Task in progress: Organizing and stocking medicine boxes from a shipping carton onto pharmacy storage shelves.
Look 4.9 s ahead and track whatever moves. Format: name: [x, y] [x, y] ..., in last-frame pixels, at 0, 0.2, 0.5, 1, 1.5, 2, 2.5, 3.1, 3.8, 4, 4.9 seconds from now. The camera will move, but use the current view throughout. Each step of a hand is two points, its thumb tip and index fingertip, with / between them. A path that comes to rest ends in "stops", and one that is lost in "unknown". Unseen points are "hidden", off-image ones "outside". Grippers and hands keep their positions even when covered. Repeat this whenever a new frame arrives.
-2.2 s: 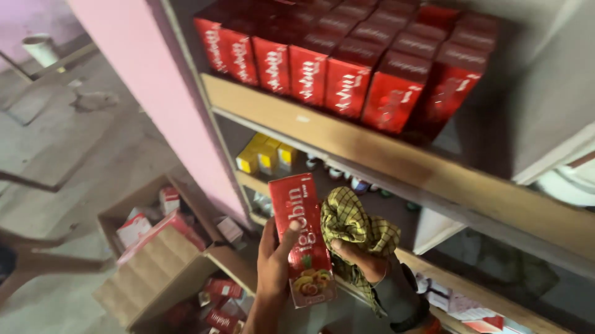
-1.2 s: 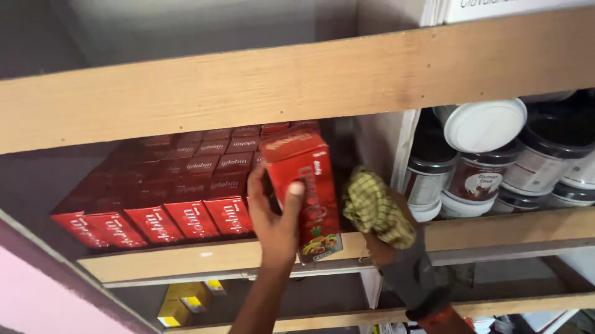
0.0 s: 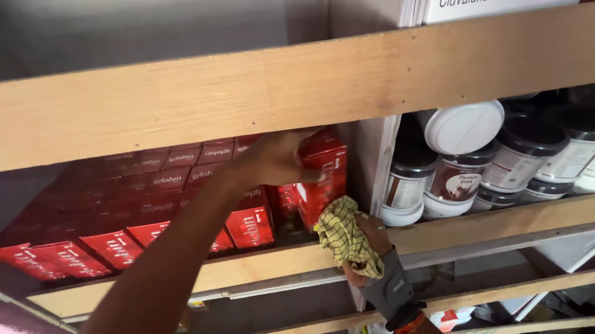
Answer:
yellow checked cloth: [348, 237] [349, 237] [346, 231] [348, 227] [323, 236] [319, 240] outside outside outside outside outside
red Iglobin syrup box: [321, 181] [301, 193] [289, 202] [294, 205] [289, 205] [289, 205] [289, 205] hidden hidden hidden hidden
left hand: [321, 177]/[326, 123] [298, 194]/[305, 136] [282, 207]/[299, 153] [283, 219]/[294, 180] [278, 224]/[269, 190] [276, 223]/[264, 188] outside outside outside outside outside
right hand: [342, 252]/[348, 216] [344, 247]/[344, 219] [339, 247]/[343, 215] [339, 239]/[344, 210] [312, 249]/[317, 218] [311, 258]/[316, 226] outside/[274, 314] outside outside outside outside

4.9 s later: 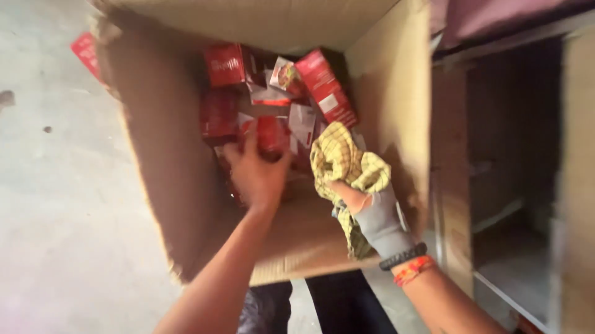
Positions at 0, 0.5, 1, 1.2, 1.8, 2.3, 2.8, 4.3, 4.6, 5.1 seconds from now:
yellow checked cloth: [347, 165] [588, 294] hidden hidden hidden hidden hidden hidden hidden hidden
red Iglobin syrup box: [271, 139] [308, 291] hidden hidden hidden hidden hidden hidden hidden hidden
right hand: [330, 184]/[336, 166] [518, 333]/[540, 278] unknown

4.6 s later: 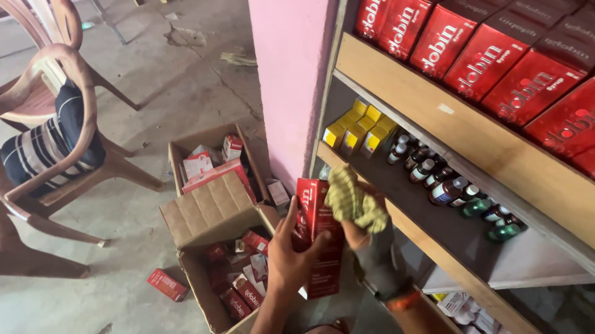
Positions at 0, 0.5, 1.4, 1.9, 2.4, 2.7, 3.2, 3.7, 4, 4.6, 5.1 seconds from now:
yellow checked cloth: [353, 199] [368, 233] outside outside outside outside outside outside outside outside outside
red Iglobin syrup box: [318, 238] [329, 228] outside outside outside outside outside outside outside outside hidden
left hand: [324, 234]/[291, 195] [342, 222]/[311, 197] outside outside outside outside outside outside outside outside outside
right hand: [338, 212]/[347, 189] [355, 238]/[350, 224] outside outside outside outside outside outside outside outside outside

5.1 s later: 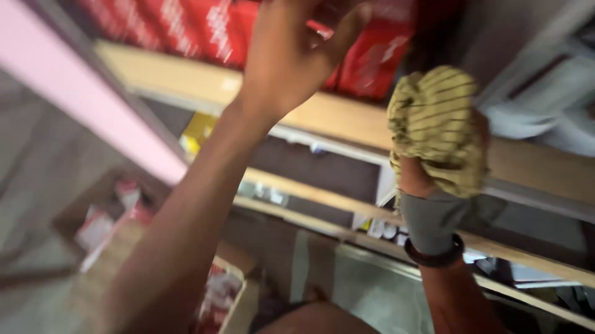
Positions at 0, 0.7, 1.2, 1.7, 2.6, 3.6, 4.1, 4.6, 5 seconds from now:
yellow checked cloth: [437, 128] [221, 237] [193, 272] [197, 267] [200, 255] [216, 254] [229, 275] outside [185, 262]
red Iglobin syrup box: hidden [219, 279] [219, 279] [219, 279] [212, 264] [182, 286] outside [157, 320] [177, 326]
left hand: [361, 23]/[353, 9] [127, 319]/[128, 309] outside [160, 311]/[158, 309] [199, 262]/[189, 256] [167, 297]/[152, 297] outside/[129, 329] outside/[141, 316] outside/[152, 321]
right hand: [394, 138]/[424, 114] [227, 252]/[212, 247] [199, 286]/[190, 284] [195, 278]/[193, 270] [201, 261]/[198, 260] [212, 261]/[209, 254] [236, 283]/[223, 277] outside/[119, 319] [179, 266]/[173, 258]

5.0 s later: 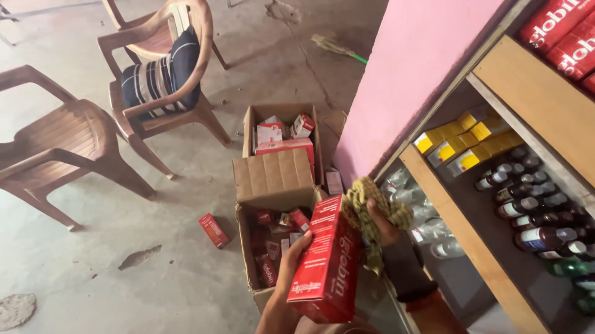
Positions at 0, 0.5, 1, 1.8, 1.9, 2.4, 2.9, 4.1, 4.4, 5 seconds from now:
yellow checked cloth: [375, 213] [378, 225] [381, 224] [376, 206] [374, 212] [365, 228] [378, 206] [416, 220] [430, 227] [575, 235]
red Iglobin syrup box: [325, 260] [345, 251] [333, 254] [335, 241] [332, 231] [307, 203] [333, 208] [333, 206] [345, 196] [447, 226]
left hand: [310, 234]/[329, 235] [342, 227]/[340, 222] [322, 232]/[339, 240] [318, 220]/[334, 217] [320, 210]/[332, 206] [291, 186]/[314, 189] [314, 190]/[327, 184] [328, 196]/[338, 194] [350, 190]/[355, 183] [460, 250]/[466, 166]
right hand: [370, 212]/[362, 201] [368, 235]/[361, 224] [367, 238]/[362, 223] [359, 213]/[354, 200] [359, 214]/[356, 199] [351, 229]/[346, 217] [362, 211]/[359, 198] [407, 212]/[388, 209] [409, 236]/[400, 221] [523, 247]/[544, 216]

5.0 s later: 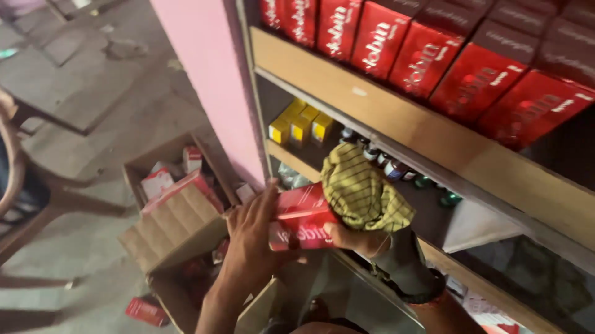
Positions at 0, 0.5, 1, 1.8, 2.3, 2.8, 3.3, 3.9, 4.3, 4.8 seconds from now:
yellow checked cloth: [363, 190] [572, 202] outside outside [584, 171] outside [573, 151] outside [392, 206] [255, 263]
red Iglobin syrup box: [302, 218] [445, 205] outside outside outside outside outside hidden hidden hidden
left hand: [297, 249]/[251, 180] [426, 246]/[416, 173] outside outside outside outside [592, 91]/outside unknown
right hand: [330, 224]/[338, 184] [543, 220]/[560, 182] outside outside [570, 190]/outside outside [548, 163]/[581, 146] outside [386, 221]/[406, 195] [249, 271]/[246, 261]

